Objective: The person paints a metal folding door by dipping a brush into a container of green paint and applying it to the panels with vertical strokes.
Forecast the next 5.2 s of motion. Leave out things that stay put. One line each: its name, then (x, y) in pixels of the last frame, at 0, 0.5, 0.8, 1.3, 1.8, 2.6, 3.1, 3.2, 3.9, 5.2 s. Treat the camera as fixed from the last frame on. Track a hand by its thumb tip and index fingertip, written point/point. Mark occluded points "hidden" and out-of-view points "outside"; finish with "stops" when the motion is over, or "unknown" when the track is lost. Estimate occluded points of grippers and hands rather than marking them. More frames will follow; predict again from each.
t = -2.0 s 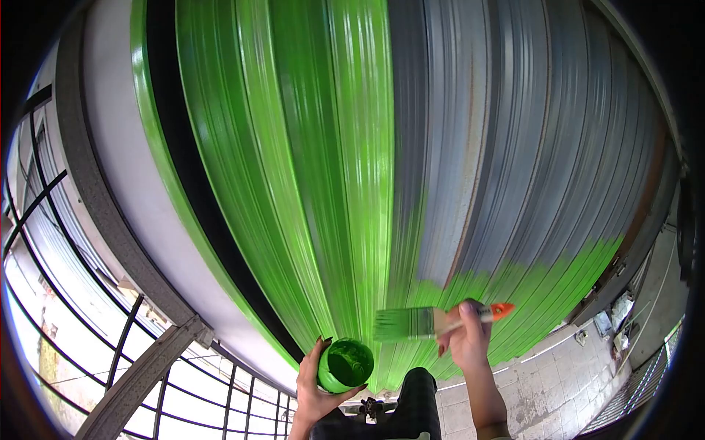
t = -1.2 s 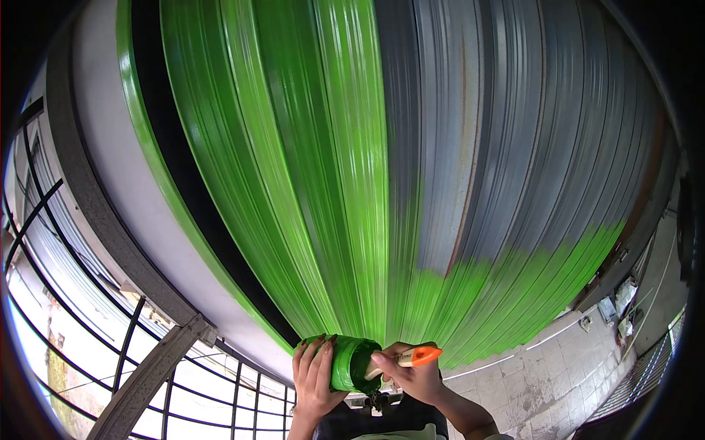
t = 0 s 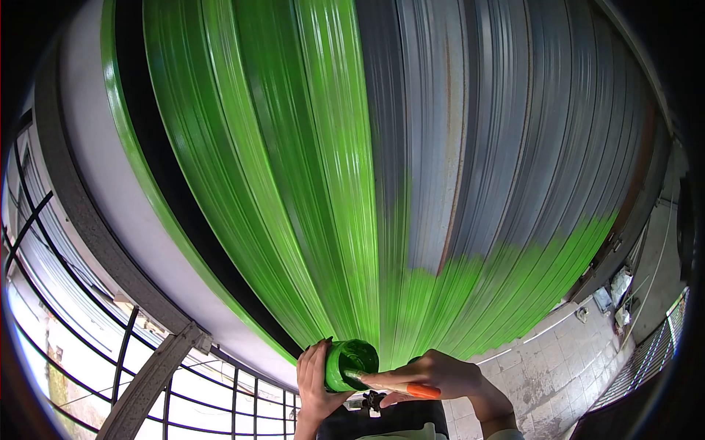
green paint container: (351, 366) (347, 366) (342, 365) (353, 344) (354, 345) (346, 357) stops
paintbrush with orange-tipped handle: (392, 385) (393, 373) (395, 368) (409, 342) (415, 328) (409, 289) (414, 287) (412, 296) (419, 299) (412, 249)
left hand: (359, 381)/(323, 344) (358, 383)/(316, 344) (357, 381)/(309, 342) (373, 360)/(324, 325) (373, 360)/(324, 325) (363, 373)/(318, 337) (365, 375)/(320, 339) (365, 375)/(321, 339) (369, 374)/(322, 338) (371, 377)/(324, 339)
right hand: (388, 403)/(364, 380) (390, 387)/(378, 377) (406, 376)/(398, 361) (419, 339)/(410, 337) (428, 321)/(419, 317) (417, 283)/(413, 282) (423, 283)/(419, 279) (422, 295)/(419, 293) (423, 288)/(419, 287) (421, 247)/(415, 244)

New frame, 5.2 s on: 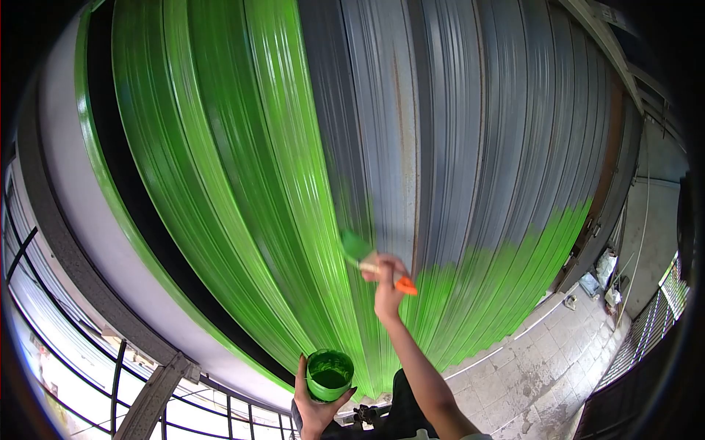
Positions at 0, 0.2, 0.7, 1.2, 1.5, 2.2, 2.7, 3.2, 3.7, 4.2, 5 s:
green paint container: (329, 375) (326, 376) (327, 375) (325, 375) (327, 376) (326, 376) (320, 377) (321, 378) (316, 380) stops
paintbrush with orange-tipped handle: (377, 265) (381, 304) (378, 208) (376, 170) (373, 229) (380, 213) (396, 184) (391, 257) (376, 245) (386, 317) (378, 282)
left hand: (352, 390)/(302, 358) (345, 391)/(297, 358) (346, 389)/(298, 357) (345, 389)/(296, 357) (348, 390)/(297, 358) (349, 392)/(299, 357) (347, 393)/(296, 359) (343, 392)/(292, 359) (341, 394)/(290, 362) stops
right hand: (385, 262)/(380, 260) (386, 290)/(382, 289) (388, 203)/(380, 201) (380, 157)/(372, 161) (378, 219)/(371, 217) (390, 204)/(383, 203) (405, 178)/(398, 176) (392, 245)/(389, 245) (376, 248)/(375, 243) (381, 318)/(381, 315) (377, 284)/(374, 279)

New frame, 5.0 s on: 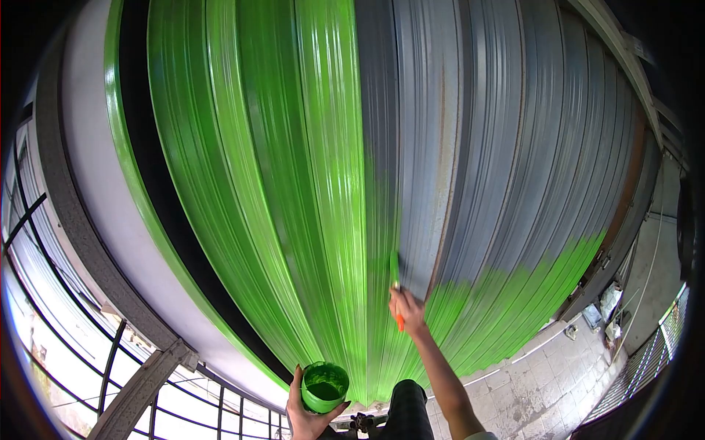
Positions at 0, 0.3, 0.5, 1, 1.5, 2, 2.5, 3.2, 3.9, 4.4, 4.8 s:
green paint container: (325, 387) (325, 388) (325, 389) (324, 390) (335, 388) (336, 389) (334, 390) (339, 388) (331, 390) (332, 386) (334, 393)
paintbrush with orange-tipped handle: (397, 293) (392, 328) (388, 338) (396, 267) (410, 157) (397, 293) (415, 121) (400, 284) (413, 69) (414, 152) (398, 288)
left hand: (346, 405)/(297, 369) (347, 406)/(299, 370) (347, 407)/(299, 371) (349, 408)/(298, 370) (356, 405)/(306, 367) (356, 407)/(310, 370) (357, 407)/(308, 368) (360, 407)/(313, 369) (352, 408)/(305, 371) (349, 404)/(308, 366) (353, 411)/(310, 373)
right hand: (396, 294)/(394, 289) (390, 331)/(388, 326) (385, 346)/(385, 340) (391, 268)/(388, 261) (408, 159)/(407, 143) (393, 299)/(392, 285) (406, 119)/(404, 119) (398, 280)/(399, 267) (403, 67)/(412, 76) (411, 155)/(409, 137) (396, 290)/(393, 274)

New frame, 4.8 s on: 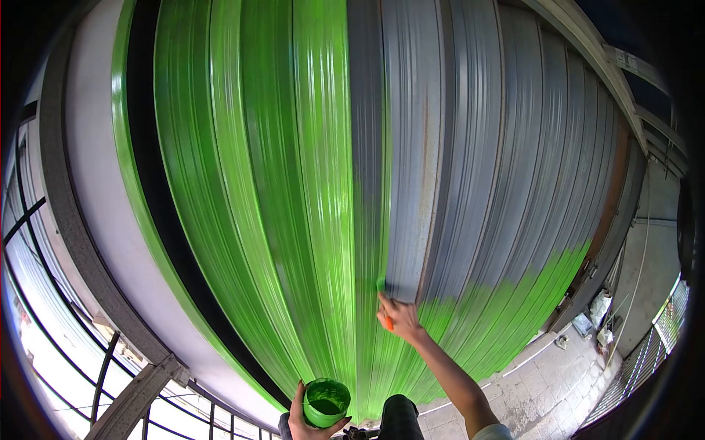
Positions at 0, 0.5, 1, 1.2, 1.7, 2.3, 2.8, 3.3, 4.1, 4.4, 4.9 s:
green paint container: (326, 403) (318, 404) (321, 401) (324, 396) (324, 402) (332, 402) (320, 403) (319, 395) (317, 397) (317, 398) (324, 385)
paintbrush with orange-tipped handle: (384, 305) (400, 178) (409, 205) (399, 271) (405, 260) (402, 265) (400, 324) (374, 378) (340, 391) (340, 391) (364, 376)
left hand: (345, 420)/(302, 385) (342, 422)/(293, 385) (340, 418)/(297, 382) (342, 415)/(301, 378) (341, 420)/(300, 383) (351, 420)/(309, 382) (342, 421)/(295, 383) (334, 412)/(293, 372) (318, 409)/(293, 376) (319, 407)/(291, 375) (337, 402)/(298, 365)
right hand: (382, 307)/(379, 292) (394, 174)/(394, 181) (411, 202)/(402, 193) (399, 268)/(392, 261) (401, 251)/(397, 255) (410, 258)/(402, 257) (405, 317)/(401, 317) (368, 374)/(362, 377) (319, 407)/(327, 395) (320, 403)/(327, 394) (358, 390)/(346, 380)

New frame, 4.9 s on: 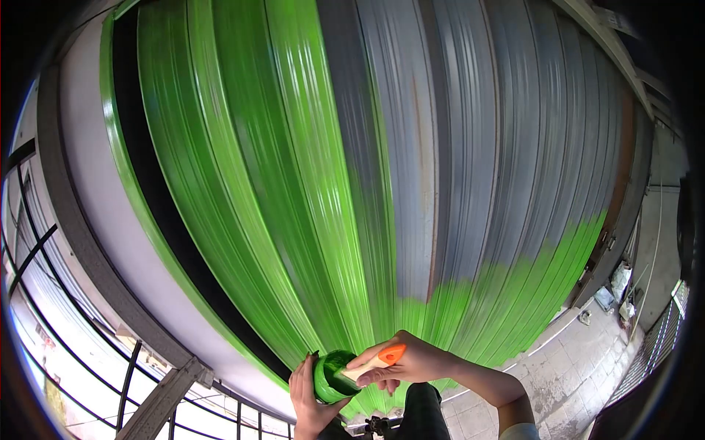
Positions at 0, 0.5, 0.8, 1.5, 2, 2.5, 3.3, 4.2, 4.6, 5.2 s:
paintbrush with orange-tipped handle: (370, 365) (388, 351) (388, 350) (426, 237) (412, 222) (416, 132) (407, 96) (402, 167) (406, 214) (410, 236)
left hand: (350, 392)/(308, 357) (357, 379)/(313, 351) (361, 381)/(313, 352) (366, 382)/(314, 349) (370, 392)/(320, 358) (367, 397)/(320, 361) (368, 399)/(319, 363) unknown
right hand: (363, 380)/(353, 370) (385, 338)/(380, 350) (388, 341)/(382, 343) (433, 230)/(428, 231) (424, 218)/(417, 219) (421, 133)/(414, 137) (410, 92)/(403, 98) (410, 155)/(401, 161) (409, 200)/(402, 207) (411, 220)/(407, 227)

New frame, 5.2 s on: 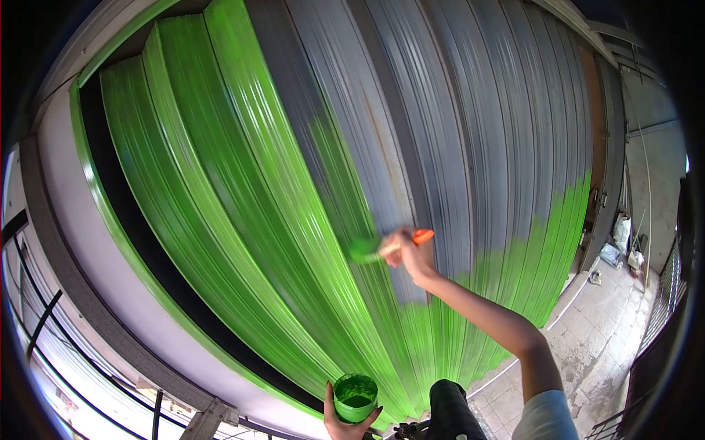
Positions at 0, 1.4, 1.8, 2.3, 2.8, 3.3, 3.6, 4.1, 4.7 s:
green paint container: (355, 398) (356, 399) (349, 397) (342, 389) (343, 394) (343, 396) (339, 391) (345, 377) (339, 372)
paintbrush with orange-tipped handle: (391, 246) (343, 119) (395, 278) (371, 354) (360, 376) (361, 372) (369, 362) (378, 353) (387, 344)
left hand: (378, 410)/(332, 385) (380, 412)/(330, 386) (374, 409)/(323, 383) (363, 402)/(307, 373) (350, 411)/(311, 377) (352, 411)/(310, 378) (360, 405)/(306, 375) (367, 391)/(313, 365) (366, 384)/(305, 361)
right hand: (389, 231)/(387, 238) (344, 106)/(341, 115) (397, 270)/(394, 275) (361, 349)/(372, 358) (337, 388)/(356, 386) (339, 380)/(360, 382) (365, 362)/(358, 363) (379, 353)/(370, 355) (400, 335)/(390, 337)

